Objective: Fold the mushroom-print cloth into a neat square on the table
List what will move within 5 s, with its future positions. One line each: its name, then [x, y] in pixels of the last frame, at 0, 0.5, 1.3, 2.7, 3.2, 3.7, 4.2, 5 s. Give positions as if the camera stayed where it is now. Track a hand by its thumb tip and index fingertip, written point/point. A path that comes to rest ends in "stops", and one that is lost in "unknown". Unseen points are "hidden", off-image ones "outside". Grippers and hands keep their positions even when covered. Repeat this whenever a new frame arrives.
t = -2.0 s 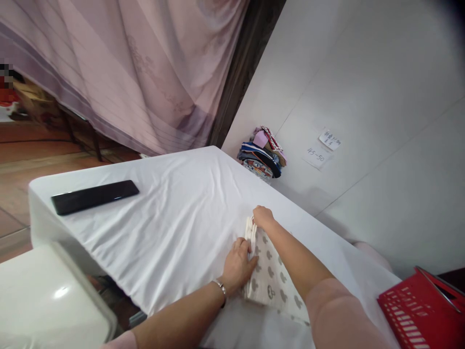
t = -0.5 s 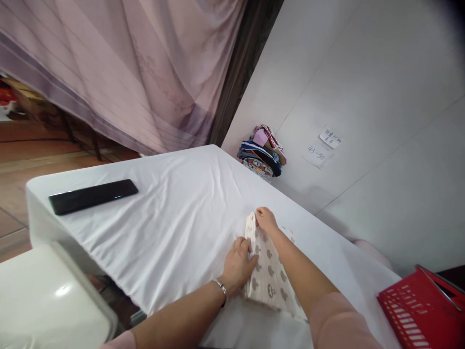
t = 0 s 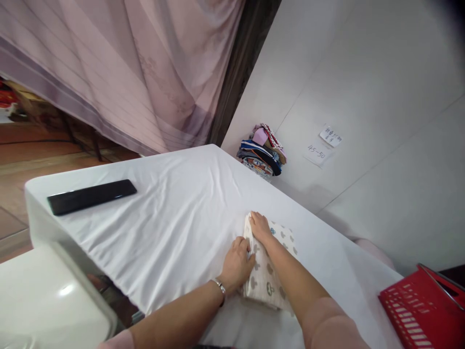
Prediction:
mushroom-print cloth: [270, 262] [271, 261] [275, 262] [280, 263] [276, 264] [285, 265] [290, 265] [290, 267]
left hand: [249, 256]/[250, 253] [249, 256]/[250, 254] [245, 257]/[247, 249] [262, 255]/[260, 240] [251, 251]/[241, 232] [268, 274]/[260, 255] [258, 253]/[257, 254] [258, 241]/[257, 248]
right hand: [251, 217]/[248, 215] [251, 221]/[251, 214] [254, 236]/[252, 225] [276, 301]/[272, 277] [296, 273]/[299, 260] [305, 265]/[305, 251] [279, 281]/[275, 262] [270, 312]/[268, 286]

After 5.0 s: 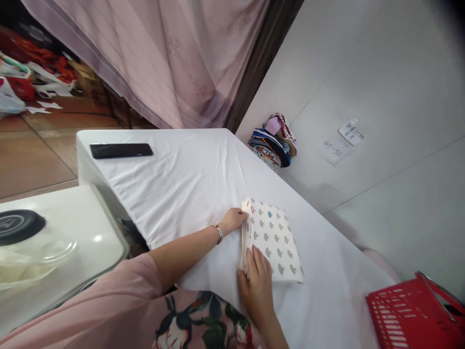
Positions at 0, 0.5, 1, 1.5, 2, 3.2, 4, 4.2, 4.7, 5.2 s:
left hand: [247, 215]/[246, 220] [251, 217]/[246, 219] [248, 211]/[244, 211] [248, 205]/[245, 209] [248, 202]/[247, 209] [250, 206]/[245, 203] [247, 207]/[245, 207] [251, 205]/[249, 203] [248, 208]/[247, 207] [241, 212]/[237, 205]
right hand: [245, 270]/[247, 249] [244, 272]/[242, 253] [245, 273]/[242, 254] [243, 274]/[241, 254] [242, 273]/[239, 255] [242, 273]/[238, 255] [244, 287]/[239, 268] [259, 289]/[260, 267] [294, 272]/[304, 266] [293, 262]/[300, 256]

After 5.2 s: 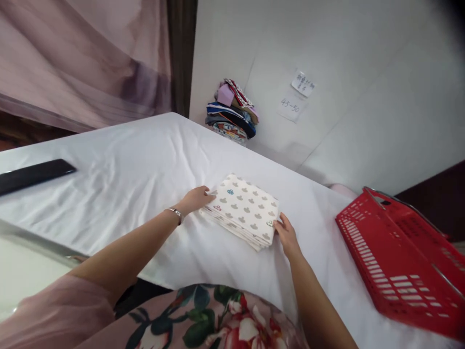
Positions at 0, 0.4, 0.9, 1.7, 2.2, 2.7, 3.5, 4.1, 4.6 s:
mushroom-print cloth: [243, 208] [245, 207] [244, 208] [240, 217] [242, 219] [241, 218] [257, 234] [228, 204] [228, 204]
left hand: [215, 197]/[209, 191] [220, 196]/[213, 193] [220, 196]/[211, 192] [216, 216]/[205, 218] [214, 218]/[207, 206] [209, 220]/[201, 205] [207, 246]/[218, 205] [213, 171]/[208, 174] unknown
right hand: [274, 220]/[280, 212] [271, 233]/[269, 235] [267, 233]/[266, 240] [270, 238]/[271, 243] [267, 237]/[265, 242] [273, 239]/[267, 236] [314, 240]/[300, 227] [271, 201]/[274, 193] [253, 190]/[251, 189]

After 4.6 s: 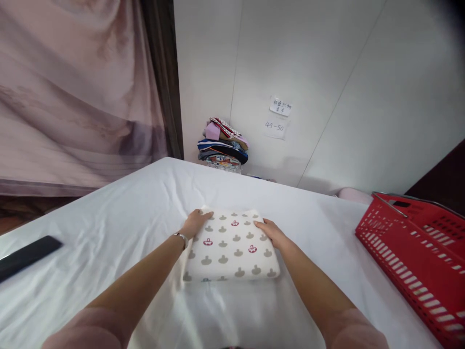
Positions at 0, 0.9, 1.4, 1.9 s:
mushroom-print cloth: [230, 245] [240, 240] stops
right hand: [254, 223]/[254, 221] [263, 211]/[270, 206] [261, 212]/[264, 202] [247, 222]/[252, 211]

